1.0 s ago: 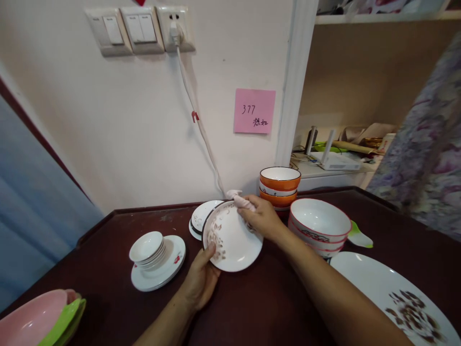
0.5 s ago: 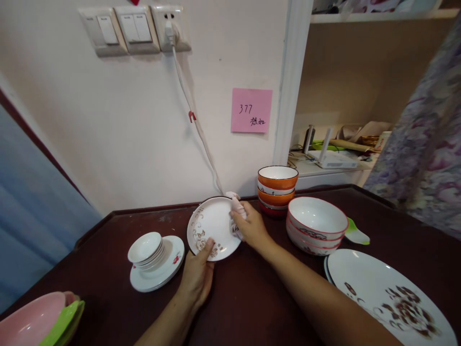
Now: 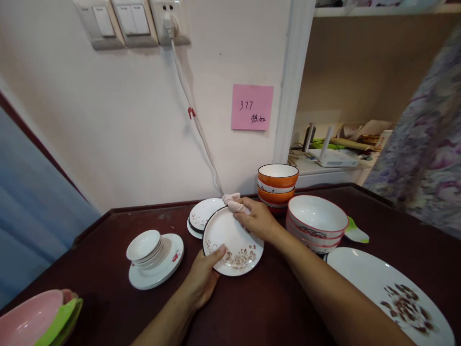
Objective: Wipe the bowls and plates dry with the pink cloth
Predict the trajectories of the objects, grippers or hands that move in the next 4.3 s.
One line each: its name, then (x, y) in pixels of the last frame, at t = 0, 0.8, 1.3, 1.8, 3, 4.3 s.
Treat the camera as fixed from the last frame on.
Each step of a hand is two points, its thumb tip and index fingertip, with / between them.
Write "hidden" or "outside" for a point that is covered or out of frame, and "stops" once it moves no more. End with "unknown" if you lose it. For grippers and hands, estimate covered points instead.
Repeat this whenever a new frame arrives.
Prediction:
small white plate with brown floral pattern: (233, 241) (224, 235) (222, 233) (224, 235) (224, 238) outside
pink cloth: (234, 203) (239, 197) (201, 238) hidden (244, 260) outside
left hand: (226, 245)/(231, 235) (215, 238)/(220, 229) (197, 232)/(215, 226) (207, 237)/(221, 228) (202, 233)/(218, 223) unknown
right hand: (238, 214)/(235, 205) (237, 211)/(235, 196) (213, 251)/(206, 247) unknown

